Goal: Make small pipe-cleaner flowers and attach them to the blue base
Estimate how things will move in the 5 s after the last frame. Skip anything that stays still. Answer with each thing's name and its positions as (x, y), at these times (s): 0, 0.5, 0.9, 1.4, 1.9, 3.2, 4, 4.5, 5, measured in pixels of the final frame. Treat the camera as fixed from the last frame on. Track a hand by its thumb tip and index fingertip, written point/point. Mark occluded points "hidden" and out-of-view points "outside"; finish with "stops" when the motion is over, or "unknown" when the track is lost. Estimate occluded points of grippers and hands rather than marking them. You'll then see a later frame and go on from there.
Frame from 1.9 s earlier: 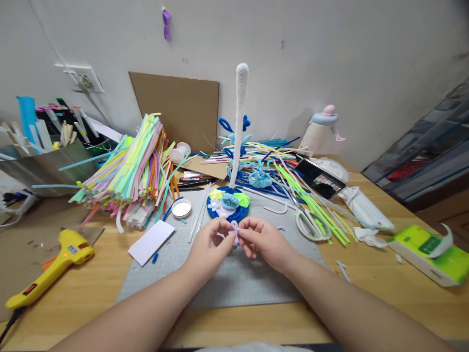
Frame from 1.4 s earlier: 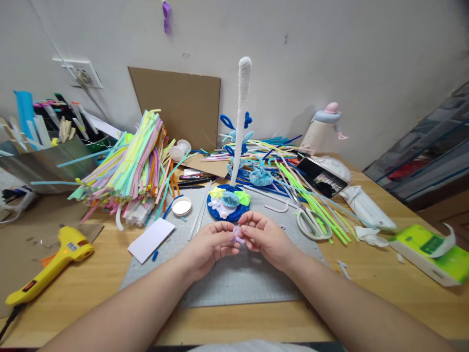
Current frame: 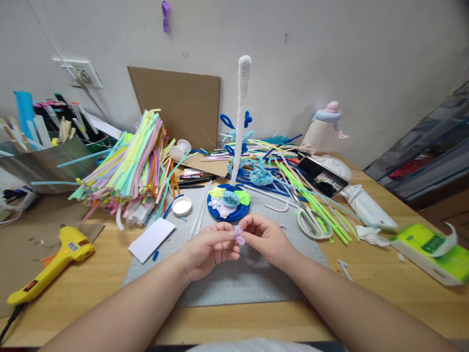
left hand: (238, 237)/(238, 235) (238, 234)/(237, 234) (239, 233)/(240, 240) (240, 234)/(238, 237) (241, 236)/(234, 237) (238, 234)/(239, 232) (237, 232)/(237, 237) (238, 241)/(237, 245) (240, 237)/(235, 240)
right hand: (238, 235)/(241, 232) (240, 236)/(239, 238) (239, 235)/(236, 236) (241, 237)/(236, 238) (241, 237)/(238, 241) (237, 238)/(233, 237) (243, 234)/(240, 237) (241, 240)/(234, 243) (236, 236)/(236, 243)

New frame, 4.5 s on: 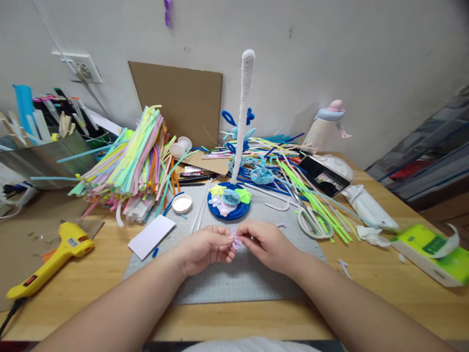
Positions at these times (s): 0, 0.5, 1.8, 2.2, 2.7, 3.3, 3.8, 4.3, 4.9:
small lavender pipe-cleaner flower: (237, 241) (235, 234) (233, 233) (234, 237) (235, 231) (235, 237) (235, 234) stops
left hand: (238, 240)/(237, 243) (240, 235)/(235, 238) (241, 242)/(238, 231) (238, 232)/(238, 234) (238, 230)/(240, 234) (239, 235)/(237, 241) (240, 236)/(237, 241) (243, 238)/(237, 238) (240, 234)/(236, 236)

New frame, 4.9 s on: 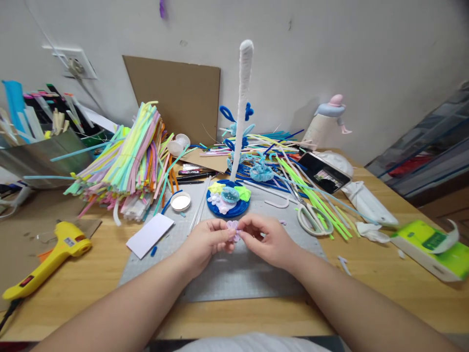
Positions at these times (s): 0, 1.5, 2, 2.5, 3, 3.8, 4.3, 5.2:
left hand: (239, 232)/(235, 234) (239, 231)/(237, 234) (242, 238)/(236, 236) (245, 241)/(239, 241) (244, 232)/(237, 230) (236, 226)/(233, 226) (239, 232)/(236, 231) (241, 229)/(236, 231)

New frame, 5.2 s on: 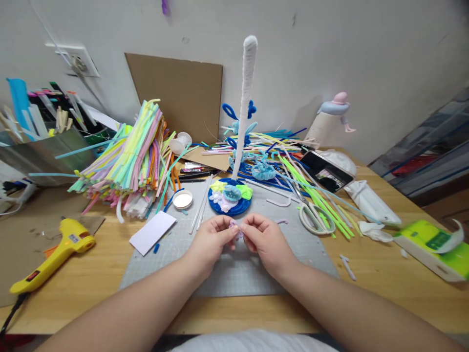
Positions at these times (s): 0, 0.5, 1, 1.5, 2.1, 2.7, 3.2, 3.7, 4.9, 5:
right hand: (240, 224)/(245, 231) (234, 228)/(236, 233) (240, 229)/(245, 236) (239, 227)/(241, 230) (236, 232)/(239, 240) (237, 229)/(241, 232) (237, 227)/(240, 231) (237, 231)/(238, 235) (238, 227)/(242, 231) (238, 228)/(241, 231)

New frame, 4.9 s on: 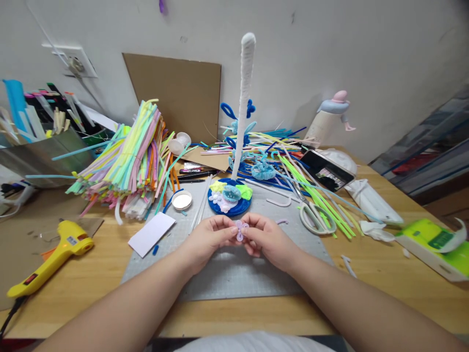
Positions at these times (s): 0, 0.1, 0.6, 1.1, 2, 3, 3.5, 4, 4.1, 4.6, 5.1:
small lavender pipe-cleaner flower: (240, 230) (240, 230) (231, 265) (231, 265) (233, 263) (236, 233) (237, 230) (237, 231) (236, 232) (236, 234) (237, 237)
left hand: (240, 229)/(238, 231) (240, 226)/(236, 229) (223, 212)/(220, 215) (226, 216)/(223, 220) (225, 213)/(222, 216) (243, 233)/(239, 238) (241, 225)/(237, 232) (240, 231)/(238, 234) (240, 232)/(238, 235) (242, 232)/(238, 236) (244, 237)/(236, 238)
right hand: (238, 228)/(242, 231) (238, 229)/(241, 231) (240, 274)/(240, 278) (236, 282)/(236, 287) (232, 268)/(235, 265) (239, 234)/(245, 242) (239, 225)/(243, 234) (240, 232)/(239, 231) (241, 236)/(237, 233) (243, 239)/(238, 239) (238, 235)/(241, 243)

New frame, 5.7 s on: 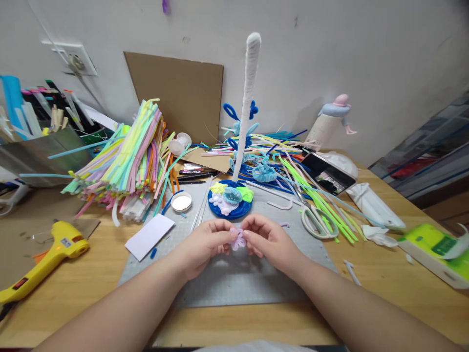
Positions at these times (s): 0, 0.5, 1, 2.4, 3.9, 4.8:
right hand: (241, 234)/(243, 235) (238, 239)/(240, 246) (242, 238)/(244, 247) (244, 245)/(240, 246) (236, 240)/(242, 241) (240, 239)/(241, 248)

